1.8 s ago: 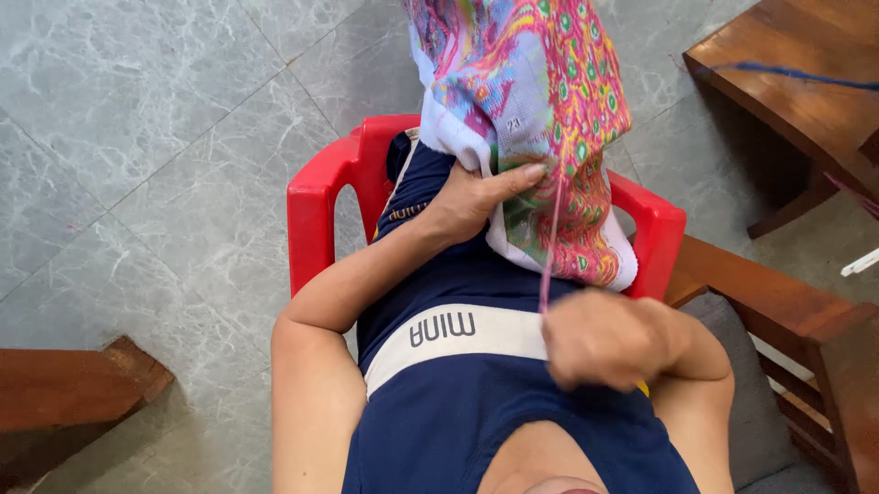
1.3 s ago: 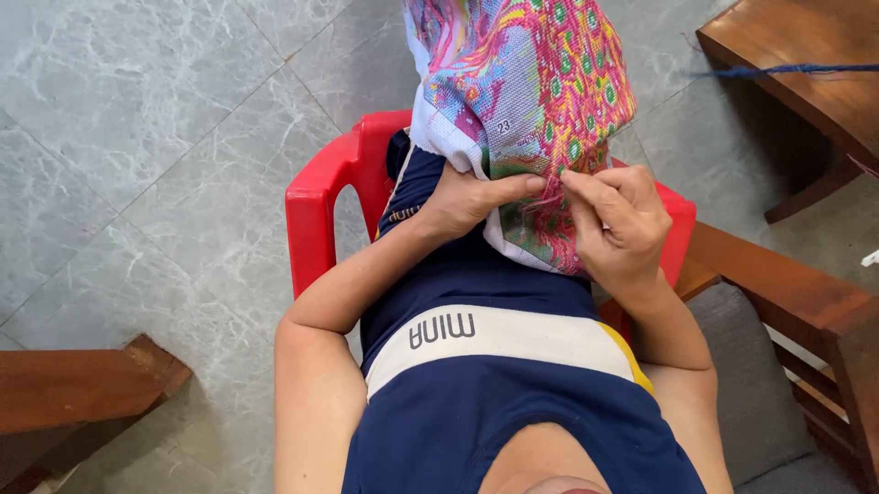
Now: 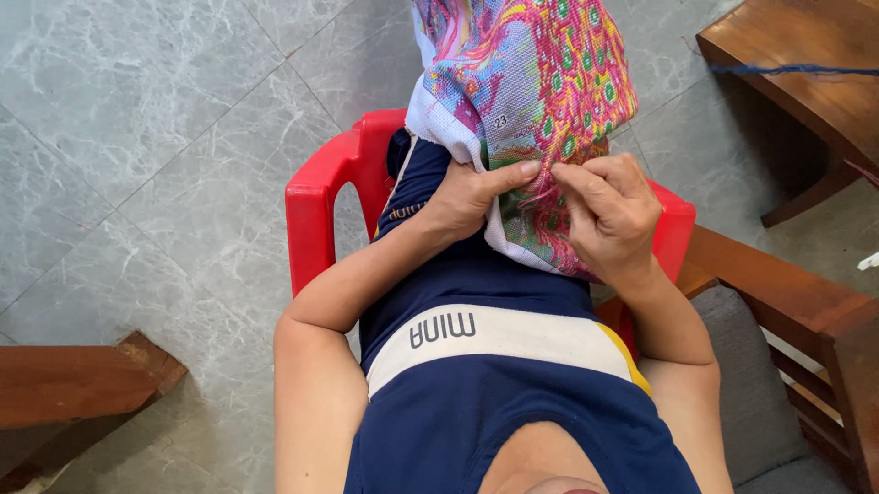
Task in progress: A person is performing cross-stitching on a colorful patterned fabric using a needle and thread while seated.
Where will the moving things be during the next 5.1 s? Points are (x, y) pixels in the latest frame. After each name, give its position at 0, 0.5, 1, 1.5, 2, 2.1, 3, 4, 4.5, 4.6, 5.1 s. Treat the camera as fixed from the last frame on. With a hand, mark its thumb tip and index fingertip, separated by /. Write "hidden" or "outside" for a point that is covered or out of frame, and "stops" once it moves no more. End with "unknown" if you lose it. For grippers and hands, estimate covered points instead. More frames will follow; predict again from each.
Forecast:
needle with pink thread: (551, 169) (549, 168) (551, 161) (615, 95) (550, 163) (549, 163) (549, 168) (511, 270) (566, 184) (567, 176) (564, 171)
left hand: (542, 160)/(537, 130) (554, 177)/(546, 142) (540, 176)/(540, 128) (538, 171)/(530, 118) (543, 167)/(537, 123) (543, 167)/(536, 124) (540, 168)/(532, 127) (553, 160)/(554, 129) (548, 169)/(545, 134) (551, 171)/(548, 135) (542, 175)/(544, 139)
right hand: (566, 172)/(557, 169) (554, 163)/(557, 158) (583, 118)/(587, 127) (664, 56)/(653, 62) (572, 163)/(554, 165) (574, 163)/(556, 164) (566, 159)/(560, 166) (515, 309)/(504, 302) (579, 189)/(574, 184) (569, 184)/(571, 173) (571, 175)/(568, 171)

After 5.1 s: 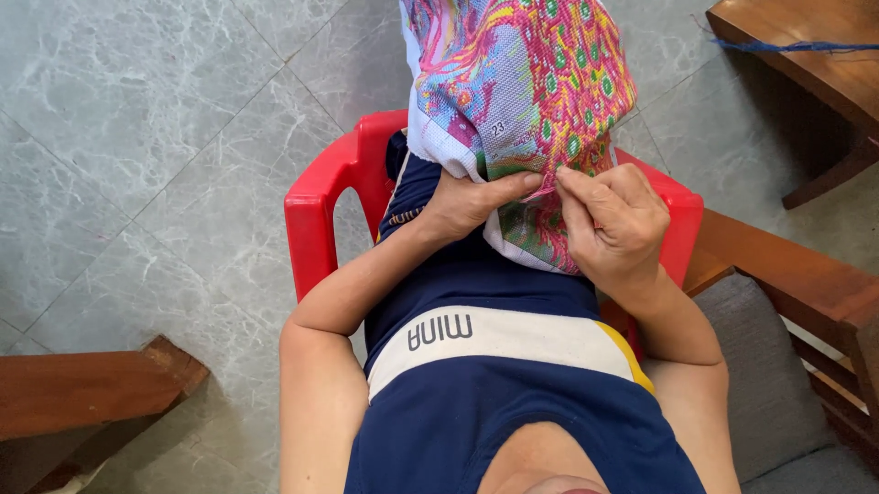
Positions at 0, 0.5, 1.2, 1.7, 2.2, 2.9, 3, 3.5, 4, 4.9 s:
colorful cross-stitch fabric: (519, 125) (520, 128) (523, 128) (535, 121) (536, 119) (535, 122) (536, 123) (528, 124) stops
needle with pink thread: (556, 173) (555, 173) (558, 173) (575, 159) (578, 159) (589, 157) (594, 153) (567, 171) (549, 160) (553, 108)
left hand: (535, 176)/(535, 139) (534, 177)/(535, 139) (543, 179)/(542, 141) (567, 153)/(550, 130) (565, 153)/(569, 138) (570, 164)/(561, 129) (566, 169)/(556, 132) (551, 175)/(545, 141) (552, 180)/(543, 147) (544, 174)/(542, 137)
right hand: (564, 177)/(559, 173) (564, 177)/(556, 174) (567, 174)/(562, 175) (586, 165)/(579, 164) (576, 163)/(580, 160) (586, 165)/(598, 153) (599, 156)/(605, 146) (571, 172)/(572, 176) (549, 156)/(556, 158) (579, 89)/(566, 104)

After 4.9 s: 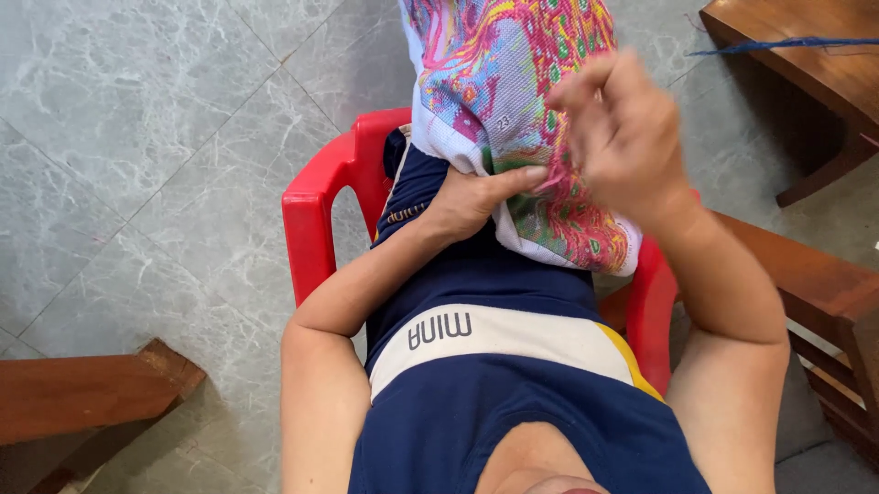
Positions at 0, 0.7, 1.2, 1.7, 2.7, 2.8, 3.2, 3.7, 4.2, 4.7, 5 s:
needle with pink thread: (551, 104) (574, 150) (542, 160) (542, 161) (540, 159) (540, 158) (540, 158) (554, 150) (537, 162) (533, 182) (525, 280)
left hand: (542, 172)/(540, 134) (530, 165)/(514, 117) (528, 160)/(522, 126) (528, 161)/(523, 125) (525, 159)/(518, 126) (528, 160)/(522, 126) (534, 161)/(528, 125) (533, 160)/(533, 129) (535, 163)/(532, 128) (521, 156)/(528, 134) (534, 146)/(535, 122)
right hand: (577, 85)/(563, 101) (596, 149)/(584, 148) (565, 158)/(551, 161) (569, 158)/(552, 159) (553, 151)/(544, 153) (552, 150)/(542, 150) (550, 148)/(539, 153) (564, 150)/(555, 147) (556, 150)/(546, 147) (530, 217)/(523, 207) (541, 335)/(517, 339)

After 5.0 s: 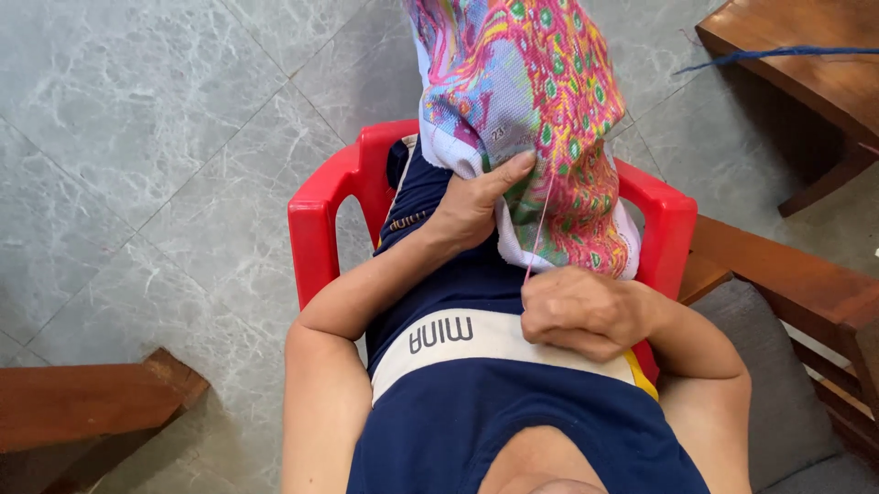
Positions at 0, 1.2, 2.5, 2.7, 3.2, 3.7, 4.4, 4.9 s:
colorful cross-stitch fabric: (522, 129) (520, 135) (516, 131) (516, 131) (515, 131) (517, 131) (511, 123) (506, 117)
needle with pink thread: (526, 283) (557, 173) (549, 168) (549, 169) (548, 169) (553, 174) (526, 132) (565, 62)
left hand: (534, 152)/(535, 129) (543, 173)/(543, 140) (539, 159)/(534, 128) (541, 155)/(538, 125) (541, 157)/(538, 127) (546, 173)/(541, 138) (527, 166)/(530, 125) (516, 159)/(507, 107)
right hand: (542, 336)/(518, 341) (568, 174)/(565, 176) (556, 167)/(556, 168) (556, 165)/(554, 165) (554, 165)/(553, 170) (560, 166)/(559, 164) (542, 104)/(542, 120) outside/(601, 7)

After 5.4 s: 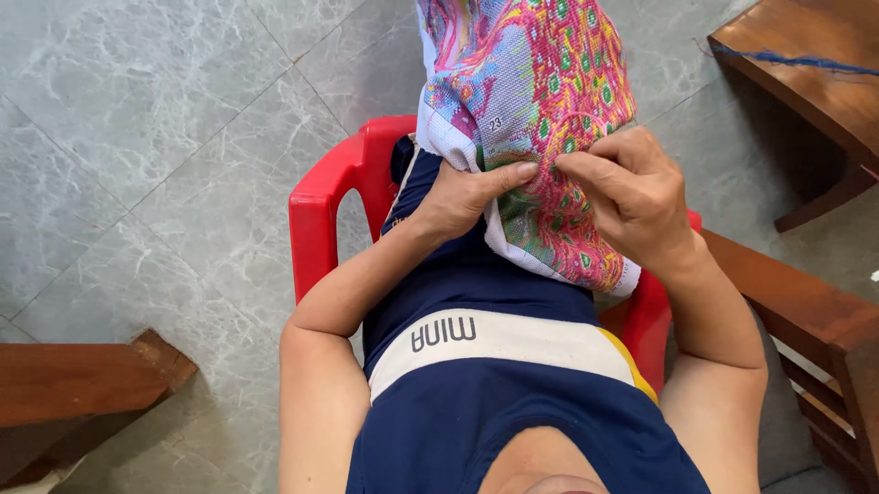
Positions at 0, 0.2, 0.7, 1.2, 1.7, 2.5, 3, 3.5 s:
colorful cross-stitch fabric: (521, 122) (519, 121) (521, 122) (518, 122) (530, 119) (534, 143) (547, 146) (546, 151)
needle with pink thread: (552, 163) (550, 164) (551, 166) (540, 168) (547, 194) (581, 189) (594, 183) (594, 180)
left hand: (541, 161)/(536, 120) (543, 162)/(538, 123) (540, 166)/(534, 128) (543, 166)/(540, 134) (526, 173)/(536, 154) (558, 177)/(560, 145) (575, 179)/(577, 149) (572, 183)/(572, 149)
right hand: (576, 162)/(557, 162) (575, 162)/(557, 164) (576, 163)/(558, 167) (557, 158)/(550, 159) (547, 215)/(533, 209) (589, 192)/(585, 190) (602, 185)/(599, 183) (605, 181)/(600, 187)

